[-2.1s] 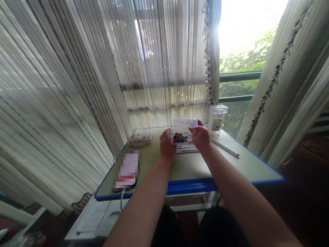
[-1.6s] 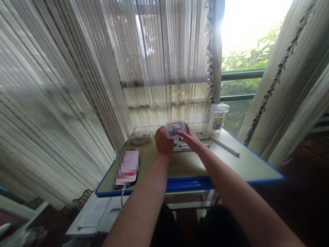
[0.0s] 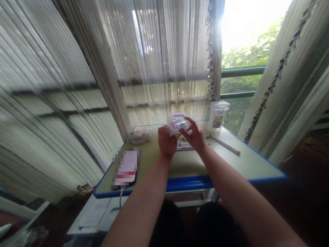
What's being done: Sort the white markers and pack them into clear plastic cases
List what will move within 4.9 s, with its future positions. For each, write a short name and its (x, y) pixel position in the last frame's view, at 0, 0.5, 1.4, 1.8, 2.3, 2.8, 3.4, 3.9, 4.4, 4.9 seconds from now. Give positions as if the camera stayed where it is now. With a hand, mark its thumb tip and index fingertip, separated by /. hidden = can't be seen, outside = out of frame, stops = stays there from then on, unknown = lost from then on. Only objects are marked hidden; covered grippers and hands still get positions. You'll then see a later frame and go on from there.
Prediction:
clear plastic case full of markers: (178, 126) (177, 126) (177, 127) (177, 127) (176, 127) (177, 127) (168, 127) (175, 125) stops
left hand: (173, 136)/(170, 128) (173, 134)/(171, 128) (179, 135)/(163, 120) (178, 135)/(163, 119) (179, 134)/(163, 118) (179, 134)/(163, 118) (168, 134)/(158, 119) unknown
right hand: (180, 130)/(183, 119) (182, 128)/(183, 119) (181, 130)/(183, 118) (180, 128)/(182, 117) (180, 127)/(177, 123) (180, 126)/(178, 123) (172, 142)/(169, 125) (175, 134)/(177, 120) (174, 138)/(177, 120) (174, 142)/(175, 123)

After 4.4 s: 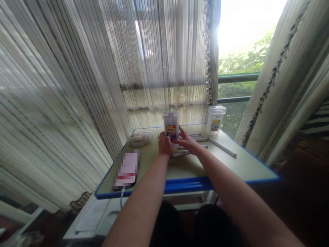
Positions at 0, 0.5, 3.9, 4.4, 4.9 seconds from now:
clear plastic case full of markers: (172, 127) (174, 127) (132, 125) (133, 120) (133, 120)
left hand: (168, 135)/(169, 134) (168, 137)/(168, 133) (134, 135)/(135, 130) (148, 125)/(149, 120) (193, 122)/(192, 118)
right hand: (174, 140)/(177, 123) (173, 144)/(174, 126) (138, 139)/(139, 132) (161, 130)/(162, 124) (222, 117)/(221, 115)

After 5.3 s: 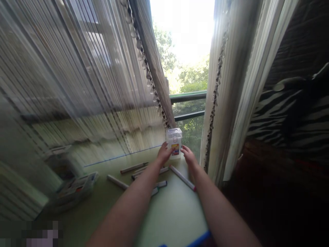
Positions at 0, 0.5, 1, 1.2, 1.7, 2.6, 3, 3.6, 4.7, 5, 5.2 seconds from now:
clear plastic case, mostly empty: (170, 149) (164, 150) (131, 206) (120, 232) outside (89, 198) (81, 204) (91, 204) (104, 203) (96, 205) (97, 206)
white marker with teal-green cap: (154, 192) (154, 192) (154, 192) hidden hidden (140, 199) (143, 204) (154, 191) (152, 174) (155, 170) (154, 175)
white marker with green cap: (150, 177) (150, 177) (150, 177) (150, 177) (150, 177) (150, 177) (150, 177) (150, 177) (151, 179) (150, 179) (146, 187)
right hand: (181, 149)/(180, 146) (172, 157)/(172, 149) (155, 175)/(151, 168) (162, 179)/(144, 189) (148, 181)/(135, 187) (145, 208)/(140, 204) (147, 210)/(143, 209) (147, 205)/(144, 206) (156, 181)/(149, 177) (148, 180)/(144, 174) (145, 187)/(141, 181)

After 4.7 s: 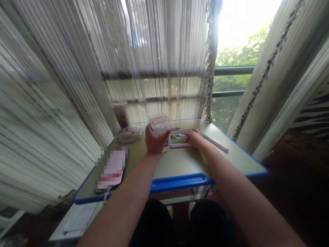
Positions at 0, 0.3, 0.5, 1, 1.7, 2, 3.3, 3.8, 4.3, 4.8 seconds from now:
clear plastic case, mostly empty: (161, 130) (158, 129) (158, 129) (159, 128) (158, 129) (157, 129) (167, 131) stops
white marker with teal-green cap: (181, 136) (187, 129) (187, 131) (178, 138) (178, 147) (184, 139) (174, 134) stops
white marker with green cap: (184, 134) (190, 127) (189, 129) (171, 154) stops
left hand: (169, 130)/(153, 123) (166, 129)/(150, 123) (166, 130)/(150, 124) (167, 130)/(151, 124) (166, 130)/(150, 124) (165, 130)/(150, 124) (171, 141)/(158, 122) (169, 139)/(159, 120) (169, 141)/(159, 121) (167, 140)/(158, 121)
right hand: (187, 138)/(181, 134) (185, 130)/(182, 126) (185, 132)/(181, 128) (180, 141)/(176, 139) (184, 148)/(178, 147) (187, 141)/(184, 142) (179, 140)/(171, 133) (177, 140)/(175, 135) (181, 147)/(178, 143) (178, 153)/(176, 154)

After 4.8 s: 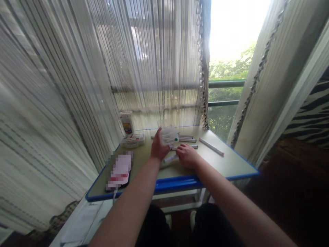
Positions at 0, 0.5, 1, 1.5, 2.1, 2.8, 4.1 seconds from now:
white marker with green cap: (171, 158) (171, 157) (183, 152) (189, 147) (188, 141) (183, 147) hidden
right hand: (179, 156)/(177, 157) (179, 158)/(177, 157) (185, 150)/(180, 149) (184, 143)/(182, 140) (181, 143)/(182, 145) (179, 145)/(179, 143) unknown

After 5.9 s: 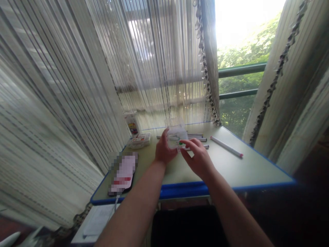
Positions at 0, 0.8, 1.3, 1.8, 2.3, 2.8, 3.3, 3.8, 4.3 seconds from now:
white marker with gray cap: (198, 147) (198, 147) (198, 147) (198, 147) (198, 147) (198, 147) (193, 148) (204, 138) (192, 149)
right hand: (182, 149)/(179, 142) (186, 147)/(186, 143) (183, 149)/(181, 143) (183, 147)/(184, 146) (183, 149)/(180, 142) (192, 147)/(192, 136) (203, 156)/(201, 151) (207, 147)/(206, 141) (197, 157)/(197, 156)

